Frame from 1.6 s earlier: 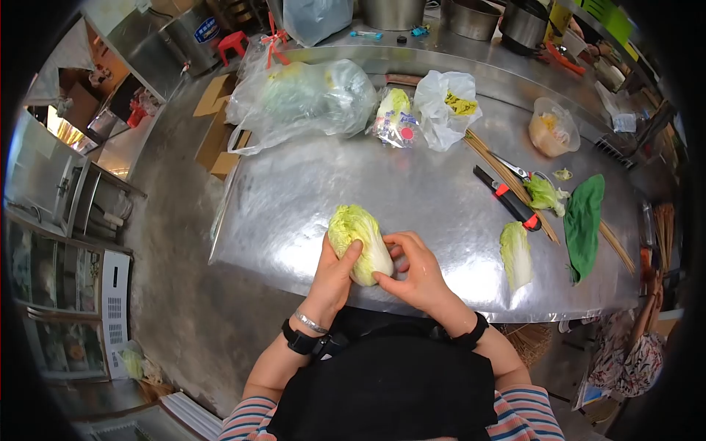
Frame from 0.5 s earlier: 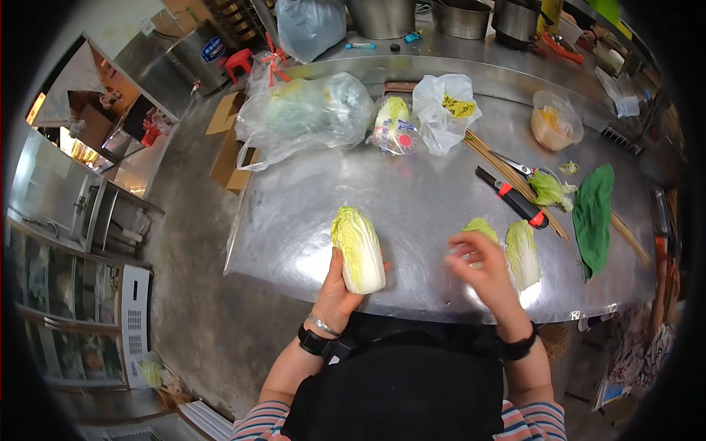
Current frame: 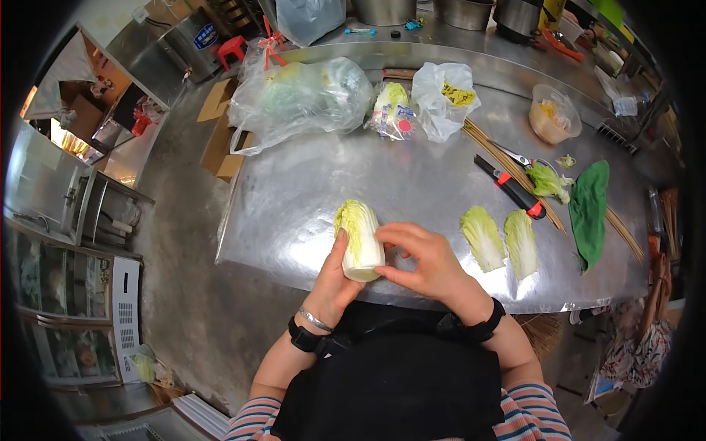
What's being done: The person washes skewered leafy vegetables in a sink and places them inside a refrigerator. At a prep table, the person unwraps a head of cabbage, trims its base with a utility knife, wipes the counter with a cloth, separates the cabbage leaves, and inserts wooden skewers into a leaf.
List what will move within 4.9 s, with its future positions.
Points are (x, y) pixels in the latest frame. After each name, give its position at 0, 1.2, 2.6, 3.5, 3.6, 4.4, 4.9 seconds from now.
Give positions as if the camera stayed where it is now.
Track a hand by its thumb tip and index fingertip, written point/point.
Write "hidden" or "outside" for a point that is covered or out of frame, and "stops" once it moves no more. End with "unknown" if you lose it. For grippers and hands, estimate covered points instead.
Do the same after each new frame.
baby napa cabbage head: (360, 240) (366, 236) (372, 249) (366, 235) (370, 238) (349, 238) (366, 230)
pale green cabbage leaf: hidden (387, 237) (488, 217) (488, 217) (488, 217) hidden hidden
pale green cabbage leaf: hidden hidden (389, 212) (495, 248) stops
pale yellow cabbage leaf: hidden hidden hidden hidden hidden (467, 199) (488, 211)
left hand: (336, 226)/(367, 219) (355, 244)/(356, 214) (354, 236)/(379, 232) (346, 226)/(379, 223) (350, 226)/(380, 226) (329, 232)/(359, 222) (345, 218)/(376, 217)
right hand: (383, 268)/(381, 231) (382, 241)/(382, 219) (420, 223)/(416, 207) (378, 274)/(385, 230) (382, 277)/(389, 236) (498, 228)/(493, 192) (381, 266)/(385, 225)

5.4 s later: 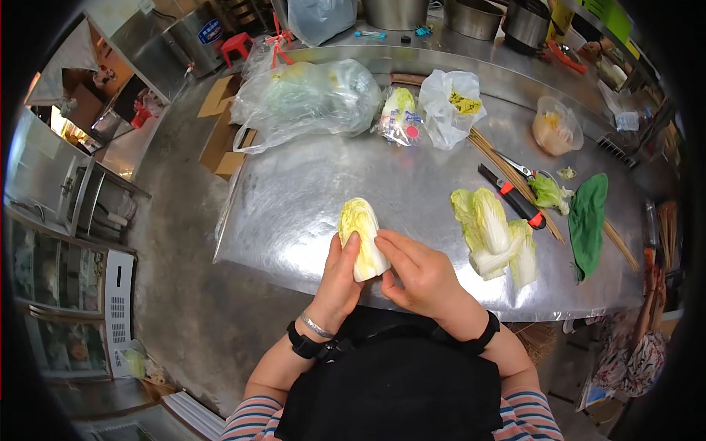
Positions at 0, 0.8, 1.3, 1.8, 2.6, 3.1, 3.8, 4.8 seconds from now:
baby napa cabbage head: (362, 239) (371, 255) (368, 245) (350, 224) (362, 244) (340, 232) (364, 237) (323, 213)
pale yellow cabbage leaf: hidden (392, 223) (489, 204) (493, 219) stops
pale yellow cabbage leaf: hidden hidden hidden hidden (377, 233) (515, 211) (507, 226) hidden
left hand: (352, 230)/(361, 221) (367, 245)/(372, 226) (332, 240)/(379, 232) (326, 221)/(360, 212) (355, 236)/(366, 222) (319, 223)/(353, 218) (346, 231)/(377, 230) (319, 210)/(324, 196)
right hand: (392, 269)/(383, 236) (429, 231)/(426, 213) (528, 223)/(529, 203) (481, 269)/(494, 241) (396, 260)/(390, 228) (537, 244)/(540, 213) (382, 272)/(380, 241) (513, 249)/(531, 214)

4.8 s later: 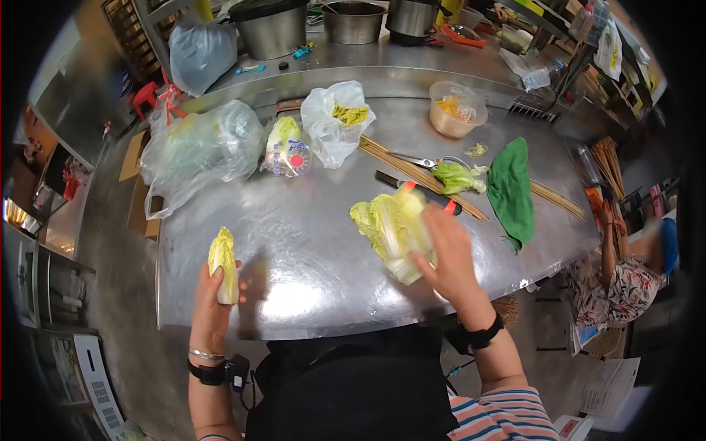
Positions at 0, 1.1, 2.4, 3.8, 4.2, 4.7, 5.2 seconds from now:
baby napa cabbage head: (224, 266) (234, 210) (264, 284) (282, 287) (269, 295) (248, 272) (263, 276)
pale yellow cabbage leaf: hidden (434, 198) (340, 241) stops
pale yellow cabbage leaf: (411, 218) (450, 199) (315, 239) stops
small yellow cabbage leaf: hidden hidden hidden (301, 285) (317, 255) (374, 219) (381, 220)
left hand: (218, 264)/(224, 248) (270, 273)/(256, 244) (265, 295)/(265, 267) (285, 292)/(291, 278) (254, 299)/(275, 284) (225, 273)/(252, 260) (246, 271)/(272, 264)
right hand: (421, 250)/(430, 211) (449, 231)/(456, 199) (292, 322)/(279, 288) (309, 295)/(295, 266) (329, 258)/(324, 243) (378, 250)/(379, 219) (288, 309)/(274, 283)

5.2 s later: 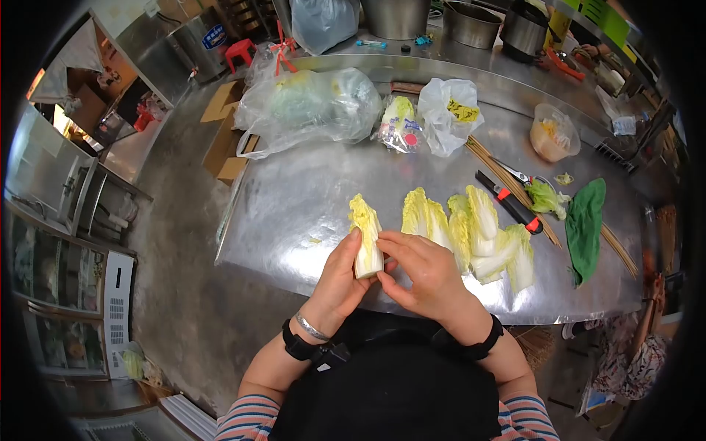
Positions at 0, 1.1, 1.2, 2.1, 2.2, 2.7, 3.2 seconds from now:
baby napa cabbage head: (365, 236) (357, 232) (358, 229) (375, 242) (381, 247) (365, 245) (326, 201)
small yellow cabbage leaf: hidden hidden hidden (391, 227) (397, 224) (489, 195) (514, 204)
left hand: (351, 226)/(376, 227) (337, 223)/(366, 219) (338, 221)/(368, 219) (367, 236)/(380, 229) (374, 239)/(384, 228) (344, 228)/(379, 233) (338, 204)/(330, 189)
right hand: (386, 273)/(384, 243) (485, 243)/(493, 213) (469, 251)/(482, 220) (407, 251)/(407, 220) (417, 246)/(414, 217) (495, 218)/(498, 189) (506, 267)/(516, 249)

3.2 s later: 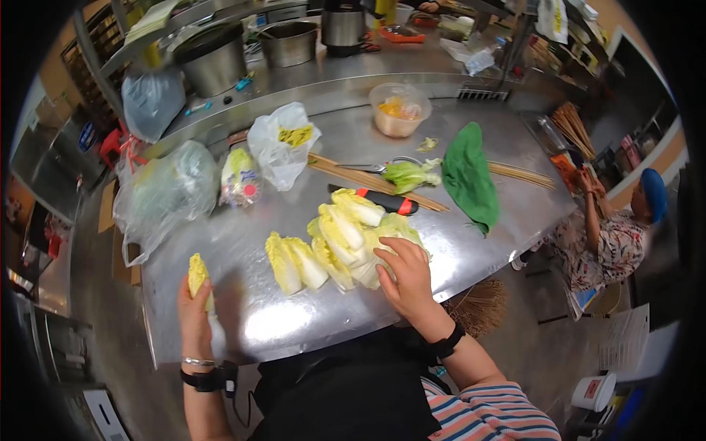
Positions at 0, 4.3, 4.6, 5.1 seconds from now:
baby napa cabbage head: (200, 281) (196, 245) stops
bundle of wooden skewers: (376, 183) (376, 183) (376, 183) (357, 177)

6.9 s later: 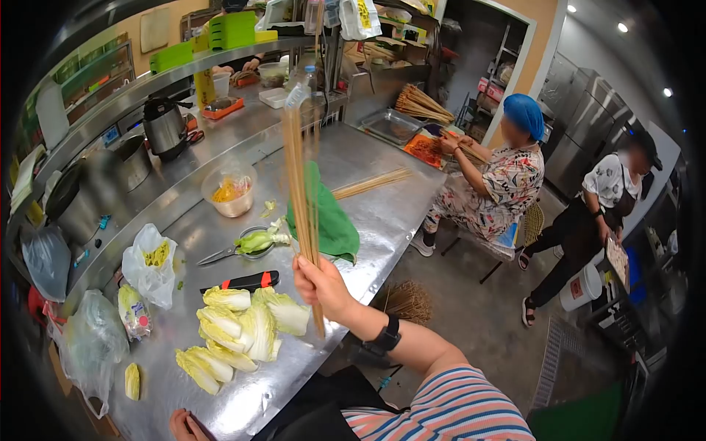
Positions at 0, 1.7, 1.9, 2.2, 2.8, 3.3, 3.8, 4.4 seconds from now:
bundle of wooden skewers: (304, 209) hidden hidden (236, 326) (236, 331) (236, 332) (227, 359) (239, 372)
pale yellow cabbage leaf: (196, 372) (196, 372) (196, 372) (196, 372) (196, 372) (192, 365) (170, 406) (159, 419)

